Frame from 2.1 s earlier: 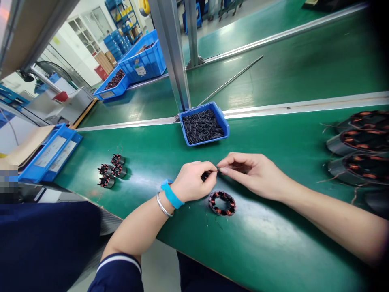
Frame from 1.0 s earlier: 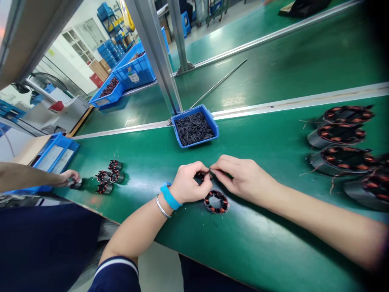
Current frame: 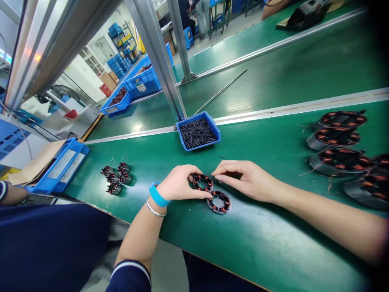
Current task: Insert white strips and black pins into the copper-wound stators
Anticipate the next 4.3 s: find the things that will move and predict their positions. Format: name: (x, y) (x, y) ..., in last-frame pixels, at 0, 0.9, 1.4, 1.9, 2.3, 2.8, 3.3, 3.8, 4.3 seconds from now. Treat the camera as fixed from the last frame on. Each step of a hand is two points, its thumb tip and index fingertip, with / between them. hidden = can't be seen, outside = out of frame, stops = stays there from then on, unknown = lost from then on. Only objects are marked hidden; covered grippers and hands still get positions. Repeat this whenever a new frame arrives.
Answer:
copper-wound stator: (219, 202) (219, 202) (249, 200) (292, 197) (339, 195) stops
copper-wound stator: (200, 182) (208, 183) (237, 178) (273, 172) (311, 166) stops
copper-wound stator: hidden hidden hidden hidden (167, 173) (213, 186) (222, 195) (227, 198) (227, 197)
copper-wound stator: hidden hidden hidden hidden (159, 183) (176, 190) stops
left hand: (213, 199)/(204, 178) (207, 197)/(211, 176) (149, 162)/(139, 151) (136, 177)/(122, 163) (169, 194)/(167, 163) (205, 191)/(219, 188) (227, 204)/(233, 187) (231, 202)/(236, 181) (235, 201)/(237, 183)

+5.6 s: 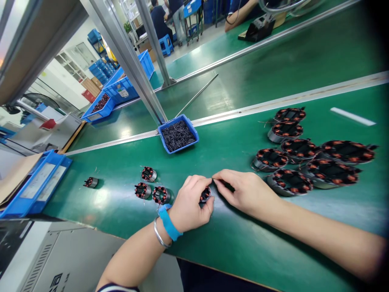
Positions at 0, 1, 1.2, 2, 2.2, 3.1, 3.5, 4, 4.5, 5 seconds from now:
copper-wound stator: (161, 195) (161, 195) (161, 195) (161, 195) (161, 195) (161, 195) (161, 195) (160, 197) (187, 179) (184, 180)
left hand: (213, 199)/(217, 183) (213, 201)/(218, 185) (212, 201)/(219, 186) (215, 199)/(219, 185) (214, 198)/(219, 186) (216, 201)/(210, 181) (221, 208)/(204, 169) (151, 210)/(166, 191) (196, 184)/(189, 170) (191, 184)/(185, 169)
right hand: (217, 180)/(213, 184) (221, 183)/(218, 188) (221, 185)/(220, 189) (214, 181)/(209, 185) (215, 186)/(204, 184) (207, 182)/(214, 189) (198, 188)/(208, 195) (189, 139)/(186, 138) (184, 136)/(183, 138) (182, 135)/(183, 139)

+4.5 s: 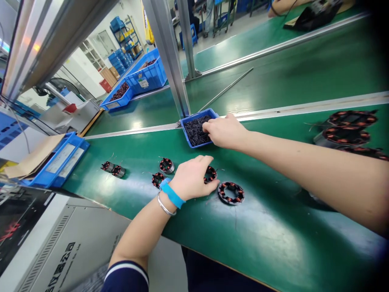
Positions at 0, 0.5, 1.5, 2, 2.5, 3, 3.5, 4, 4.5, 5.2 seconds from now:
left hand: (220, 181)/(213, 165) (215, 180)/(209, 163) (219, 168)/(221, 172) (219, 169)/(221, 173) (218, 169)/(221, 173) (219, 172)/(220, 172) (222, 173)/(220, 176) (223, 174)/(223, 173) (221, 178)/(227, 173) (232, 191)/(212, 175)
right hand: (210, 130)/(207, 132) (208, 128)/(208, 133) (222, 167)/(227, 168) (227, 168)/(228, 171) (226, 168)/(228, 171) (225, 168)/(226, 173) (226, 170)/(224, 175) (226, 167)/(222, 173) (220, 167)/(220, 176) (209, 170)/(226, 171)

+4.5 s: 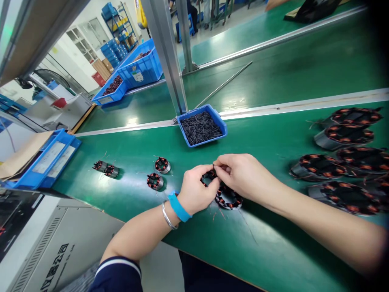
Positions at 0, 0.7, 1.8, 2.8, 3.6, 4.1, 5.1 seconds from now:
copper-wound stator: (162, 165) (162, 165) (165, 166) (195, 172) (195, 172) (193, 170) (195, 167)
left hand: (218, 179)/(224, 173) (230, 193)/(209, 176) (189, 170)/(173, 156) (202, 169)/(207, 170) (202, 170)/(206, 171) (202, 169)/(205, 170) (202, 166)/(205, 163)
right hand: (217, 167)/(217, 176) (206, 171)/(224, 173) (214, 171)/(224, 166) (206, 164)/(210, 163) (210, 166)/(205, 168) (208, 167)/(206, 170) (207, 158)/(205, 164)

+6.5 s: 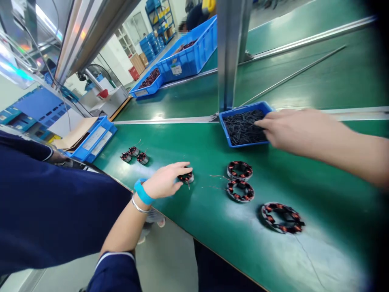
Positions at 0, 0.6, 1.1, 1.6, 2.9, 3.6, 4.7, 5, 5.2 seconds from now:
copper-wound stator: (281, 218) (281, 218) (281, 218) (281, 218) (281, 218) (281, 218) (281, 218) (338, 215) outside
copper-wound stator: (240, 191) (240, 191) (240, 191) (240, 191) (240, 191) (240, 191) (248, 206) (294, 200) (338, 185)
copper-wound stator: (239, 170) (239, 170) (239, 170) (239, 170) (239, 170) (239, 170) (284, 193) (339, 189) (388, 172)
copper-wound stator: (186, 176) (224, 166) (236, 167) (238, 167) (240, 170) (240, 169) hidden hidden hidden
black pin: hidden (266, 133) (259, 162) (255, 161) (253, 166) hidden hidden hidden hidden
left hand: (180, 184)/(194, 170) (243, 174)/(231, 164) (244, 169)/(243, 171) (248, 163)/(249, 169) (252, 170)/(252, 170) (249, 173)/(252, 164) (282, 263)/(273, 171) (358, 237)/(335, 169) outside/(377, 153)
right hand: (268, 130)/(263, 134) (269, 137)/(266, 139) (261, 163)/(261, 164) (259, 160)/(257, 159) (257, 164)/(252, 172) (245, 167)/(229, 164) outside outside outside

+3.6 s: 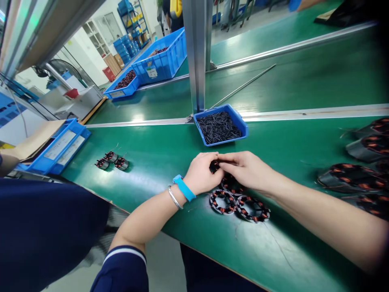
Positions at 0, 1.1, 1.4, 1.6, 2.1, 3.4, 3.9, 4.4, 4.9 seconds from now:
copper-wound stator: (252, 209) (252, 209) (289, 198) (320, 181) (317, 185) stops
copper-wound stator: (222, 201) (235, 205) (270, 193) (296, 175) (302, 177) (285, 180) (232, 177) (248, 176) (299, 203)
copper-wound stator: (232, 185) (239, 184) (275, 175) (303, 158) (303, 162) stops
copper-wound stator: (215, 167) hidden hidden hidden (273, 148) stops
bunch of white strips: hidden hidden hidden hidden hidden hidden (363, 259) (342, 259) (342, 259)
left hand: (222, 170)/(224, 161) (255, 251)/(240, 167) (302, 214)/(282, 160) (330, 195)/(305, 145) (283, 198)/(288, 169) (292, 195)/(295, 175) (250, 183)/(234, 182) (249, 153)/(264, 168) (297, 211)/(299, 182)
right hand: (219, 165)/(205, 163) (343, 234)/outside (365, 219)/outside (363, 215)/outside unknown

